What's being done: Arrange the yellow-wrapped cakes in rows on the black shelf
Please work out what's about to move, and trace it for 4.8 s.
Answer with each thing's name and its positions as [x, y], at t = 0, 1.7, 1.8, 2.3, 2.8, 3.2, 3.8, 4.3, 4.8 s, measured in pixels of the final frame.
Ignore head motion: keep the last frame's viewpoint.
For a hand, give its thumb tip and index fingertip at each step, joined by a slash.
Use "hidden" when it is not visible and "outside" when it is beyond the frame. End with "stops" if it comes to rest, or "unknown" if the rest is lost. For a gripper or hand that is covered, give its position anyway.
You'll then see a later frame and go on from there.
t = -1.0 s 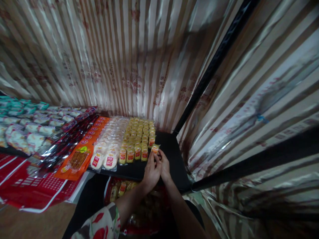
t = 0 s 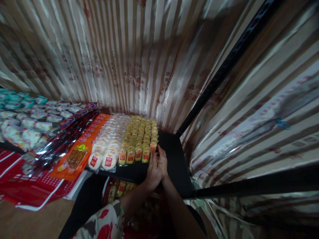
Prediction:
yellow-wrapped cake with red label: hidden hidden hidden [129, 195] [140, 205] [143, 207] [157, 192] [158, 156] [154, 153]
right hand: [156, 154]/[157, 145] [115, 196]/[113, 192] [116, 195]/[114, 192] [135, 205]/[134, 199] [146, 206]/[145, 197] [152, 204]/[152, 190] [154, 195]/[156, 180] [156, 161]/[159, 156] [153, 157]/[156, 153]

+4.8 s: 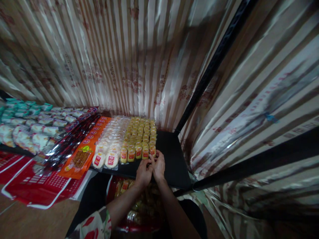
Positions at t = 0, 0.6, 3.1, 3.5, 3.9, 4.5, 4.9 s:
yellow-wrapped cake with red label: hidden hidden [136, 193] [143, 195] [149, 189] [157, 173] [154, 156]
left hand: [150, 166]/[153, 162] [147, 166]/[149, 159] [136, 186]/[136, 186] [137, 187]/[139, 186] [144, 188]/[143, 185] [150, 185]/[151, 179] [148, 172]/[151, 166]
right hand: [152, 154]/[155, 151] [152, 154]/[154, 153] [138, 211]/[138, 194] [146, 203]/[146, 191] [159, 188]/[157, 183] [158, 177]/[159, 170] [155, 159]/[155, 152]

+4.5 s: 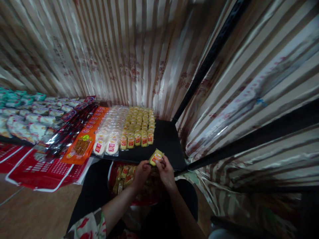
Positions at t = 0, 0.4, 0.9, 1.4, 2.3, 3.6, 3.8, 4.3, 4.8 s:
yellow-wrapped cake with red label: [156, 157] [153, 143] [151, 142] [150, 142] stops
left hand: [150, 168]/[150, 163] [147, 156]/[150, 151] [144, 151]/[146, 145] [146, 151]/[151, 146] [146, 155]/[152, 145] [149, 153]/[154, 144] [150, 153]/[154, 144] [151, 153]/[155, 144] [148, 151]/[153, 144]
right hand: [157, 160]/[158, 155] [154, 145]/[154, 139] [152, 144]/[154, 137] [152, 144]/[154, 140] [158, 130]/[155, 127] [161, 122]/[157, 119] [163, 122]/[158, 119] stops

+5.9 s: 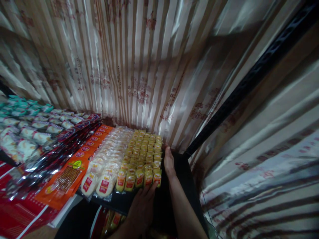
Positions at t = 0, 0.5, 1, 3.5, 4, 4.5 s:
left hand: [147, 202]/[157, 187] [149, 201]/[158, 187] [149, 201]/[152, 191] unknown
right hand: [168, 146]/[163, 143] [165, 147]/[160, 142] [160, 181]/[164, 171] outside outside outside

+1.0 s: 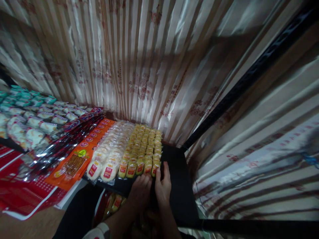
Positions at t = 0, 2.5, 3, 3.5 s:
right hand: [159, 169]/[163, 161] [142, 226]/[140, 222] [145, 237]/[145, 230] outside

